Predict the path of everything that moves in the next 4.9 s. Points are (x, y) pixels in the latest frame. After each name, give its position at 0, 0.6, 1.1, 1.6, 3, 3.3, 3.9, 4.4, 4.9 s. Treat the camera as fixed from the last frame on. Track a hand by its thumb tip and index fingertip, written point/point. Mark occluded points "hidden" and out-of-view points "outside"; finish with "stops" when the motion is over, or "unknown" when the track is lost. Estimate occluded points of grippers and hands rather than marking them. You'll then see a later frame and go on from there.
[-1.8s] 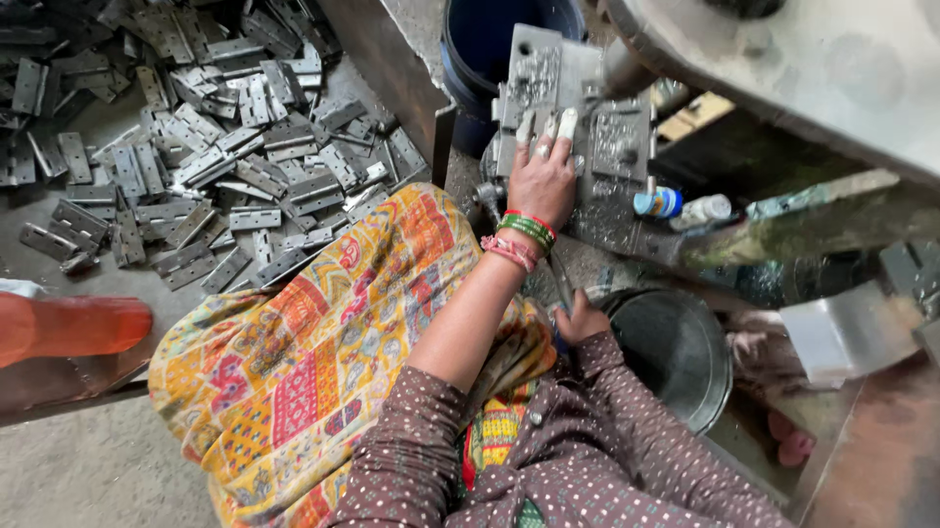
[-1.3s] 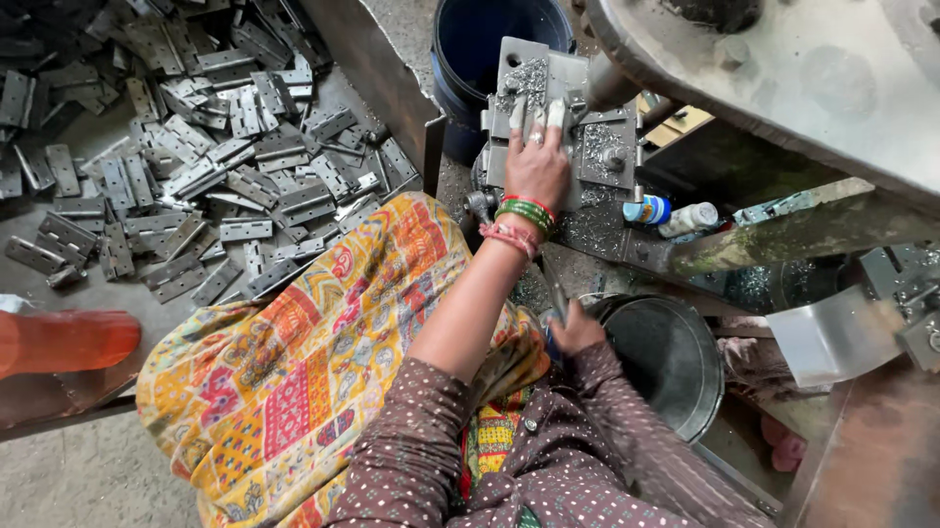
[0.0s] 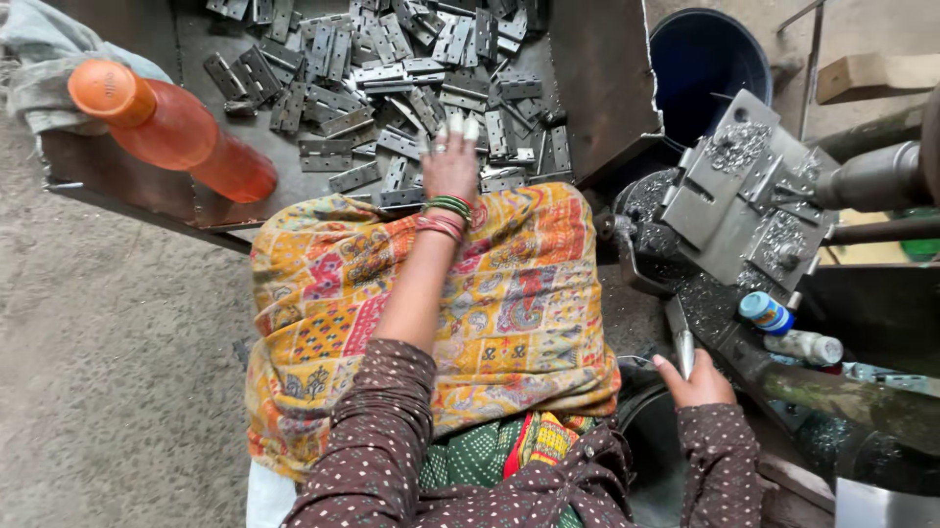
metal lever handle: (684, 349) (674, 352) (653, 348) (649, 346) (651, 347) (631, 346) (630, 349) (646, 347) (645, 348)
steel hinge: (762, 180) (762, 180) (762, 180) (762, 180) (762, 180) (762, 180) (762, 180) (769, 161) (769, 157)
steel hinge: hidden (434, 154) (685, 213) (697, 227) (719, 217) (724, 209) (723, 211) (726, 202) (727, 198)
left hand: (469, 151)/(473, 124) (439, 169)/(441, 154) (675, 222)/(682, 182) (668, 274)/(694, 240) (698, 250)/(698, 236) (701, 241)/(701, 229) (696, 247)/(695, 236) (704, 237)/(701, 228) (694, 239)/(693, 230)
right hand: (660, 358)/(688, 369) (647, 362)/(677, 368) (629, 359)/(660, 365) (624, 357)/(657, 362) (625, 355)/(660, 360) (614, 356)/(641, 357) (612, 355)/(642, 353) (620, 358)/(650, 359) (618, 358)/(650, 363)

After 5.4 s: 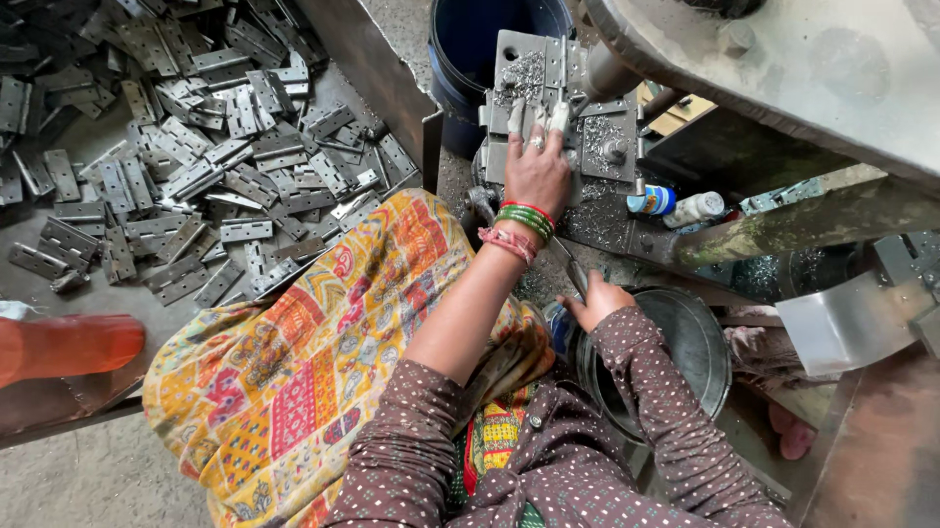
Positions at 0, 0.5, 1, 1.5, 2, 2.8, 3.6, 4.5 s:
metal lever handle: (577, 277) (559, 291) (572, 283) (578, 281) (575, 279) (575, 279) (568, 284) (560, 291)
steel hinge: hidden hidden hidden hidden (553, 158) (553, 143) (554, 135) (554, 116)
left hand: (559, 165)/(556, 154) (558, 166)/(552, 156) (556, 142)/(552, 133) (552, 186)/(553, 180) (566, 180)/(566, 173) (553, 179)/(550, 167) (550, 176)/(548, 166) (550, 169)/(547, 168)
right hand: (560, 298)/(595, 281) (549, 305)/(571, 293) (554, 302)/(582, 290) (558, 298)/(587, 282) (556, 300)/(587, 291) (559, 298)/(591, 284) (549, 300)/(577, 287) (546, 309)/(571, 286)

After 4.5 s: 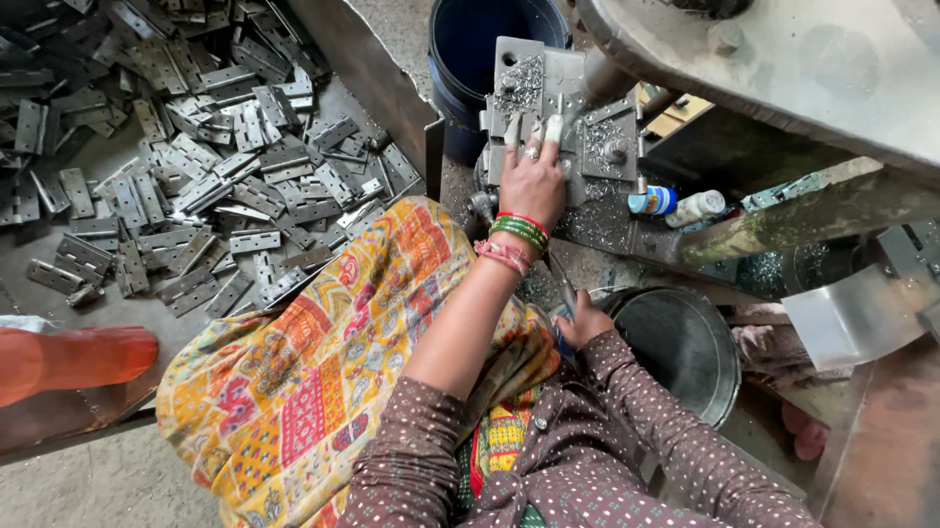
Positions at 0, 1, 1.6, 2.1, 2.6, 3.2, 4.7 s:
metal lever handle: (567, 292) (602, 264) (603, 269) (588, 274) (579, 277) (569, 289) (561, 291)
steel hinge: (557, 119) (562, 96) (562, 96) (562, 96) (562, 96) (560, 85) (559, 82)
steel hinge: hidden hidden (340, 186) (427, 135) (565, 174) (554, 138) (552, 130)
left hand: (554, 171)/(551, 170) (360, 178)/(342, 154) (364, 184)/(355, 177) (410, 148)/(398, 127) (559, 214)/(552, 193) (555, 174)/(550, 167) (546, 165)/(544, 160)
right hand: (554, 311)/(578, 287) (593, 285)/(615, 265) (591, 289)/(616, 273) (576, 295)/(604, 281) (565, 298)/(595, 280) (561, 304)/(585, 289) (546, 302)/(570, 280)

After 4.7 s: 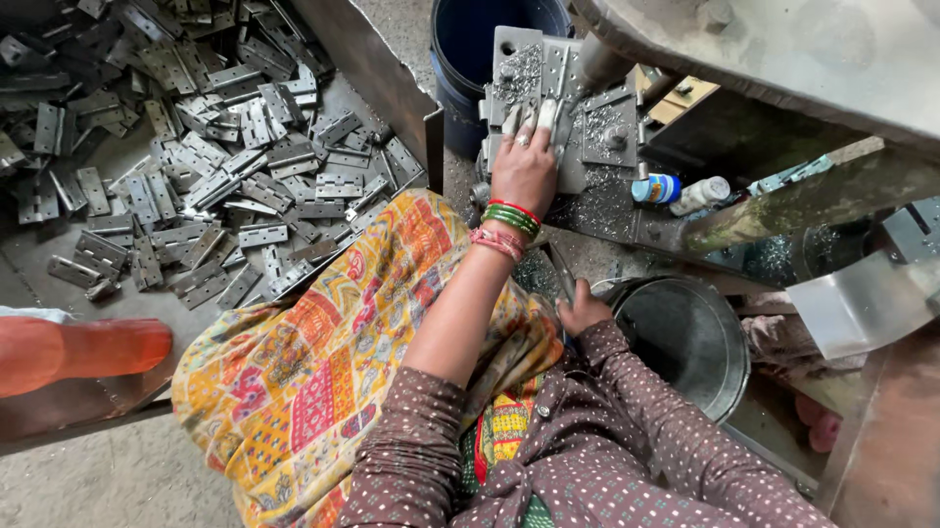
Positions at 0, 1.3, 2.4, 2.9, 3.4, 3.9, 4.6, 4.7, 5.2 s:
metal lever handle: (567, 283) (568, 283) (564, 286) (583, 268) stops
steel hinge: (560, 70) (559, 44) hidden hidden hidden hidden hidden hidden hidden
steel hinge: (554, 120) (555, 102) (557, 88) hidden hidden hidden hidden hidden hidden
steel hinge: hidden hidden hidden hidden (537, 151) (517, 158) (536, 156) (550, 158) (554, 137)
left hand: (548, 155)/(546, 151) (548, 148)/(544, 142) (550, 139)/(545, 134) (552, 190)/(545, 188) (560, 178)/(561, 168) (519, 180)/(498, 149) (538, 184)/(514, 151) (546, 198)/(531, 169) (552, 172)/(550, 159)
right hand: (552, 294)/(575, 272) (553, 300)/(579, 278) (553, 300)/(575, 280) (565, 285)/(597, 272) (562, 289)/(592, 276) (564, 289)/(598, 275) stops

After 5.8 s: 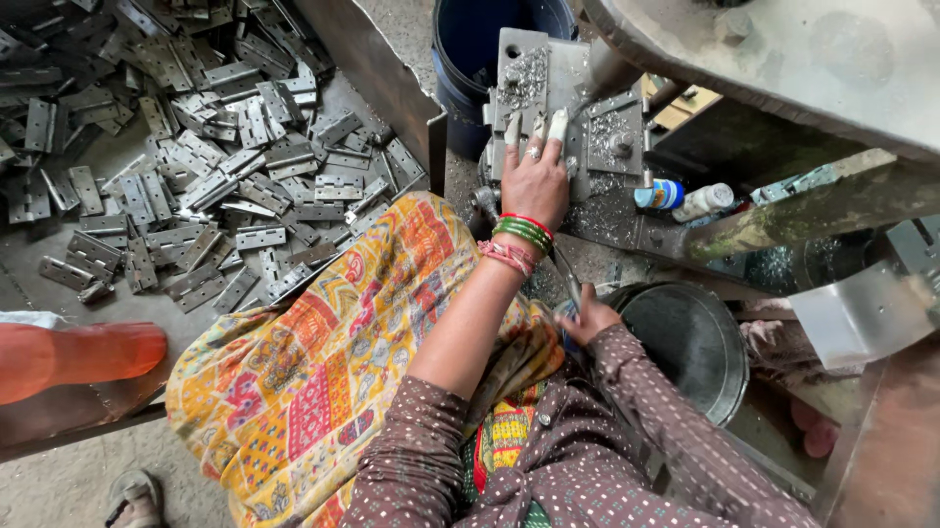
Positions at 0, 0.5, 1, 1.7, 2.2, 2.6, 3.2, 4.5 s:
metal lever handle: (573, 287) (572, 291) (571, 287) (604, 267) (601, 270) (585, 274) (579, 272) (573, 282)
steel hinge: (560, 132) (561, 115) (568, 91) (561, 90) (561, 90) (561, 90) (561, 90) (558, 62)
steel hinge: hidden hidden hidden hidden (322, 159) (501, 133) (555, 146) (555, 114)
left hand: (557, 170)/(555, 163) (559, 167)/(555, 165) (563, 146)/(558, 143) (343, 180)/(347, 163) (332, 162)/(328, 145) (501, 152)/(495, 121) (556, 181)/(552, 167) (555, 167)/(552, 165)
right hand: (558, 308)/(585, 278) (557, 308)/(581, 289) (560, 304)/(583, 288) (587, 289)/(616, 271) (584, 292)/(612, 273) (570, 296)/(600, 280) (562, 297)/(596, 280) (560, 313)/(587, 276)

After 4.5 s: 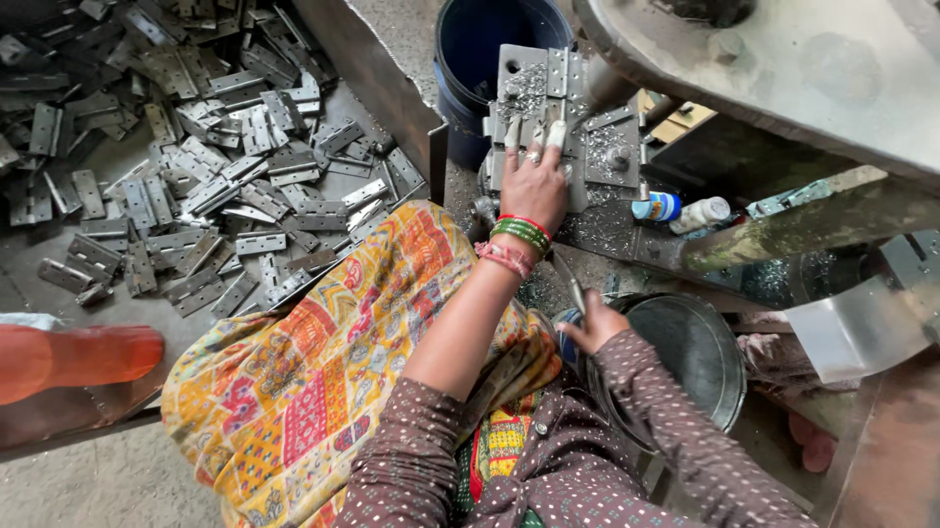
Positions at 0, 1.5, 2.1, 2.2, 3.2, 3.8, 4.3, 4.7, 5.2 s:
metal lever handle: (574, 292) (583, 282) (585, 284) (583, 287) (571, 300) (570, 301) (606, 275) (604, 280) (584, 286)
steel hinge: hidden (531, 158) (558, 149) (559, 148) (560, 127) (565, 106) (557, 101) stops
steel hinge: hidden hidden hidden hidden hidden hidden hidden (304, 201) (465, 133)
left hand: (558, 177)/(555, 175) (545, 187)/(539, 151) (558, 181)/(554, 166) (559, 182)/(555, 167) (558, 176)/(555, 167) (564, 162)/(558, 162) (329, 190)/(336, 178) (325, 206)/(329, 199) (480, 159)/(479, 138)
right hand: (561, 323)/(588, 286) (572, 307)/(597, 275) (573, 306)/(598, 275) (572, 310)/(596, 282) (558, 319)/(582, 297) (558, 316)/(580, 301) (592, 293)/(609, 262) (589, 297)/(607, 272) (570, 302)/(590, 273)

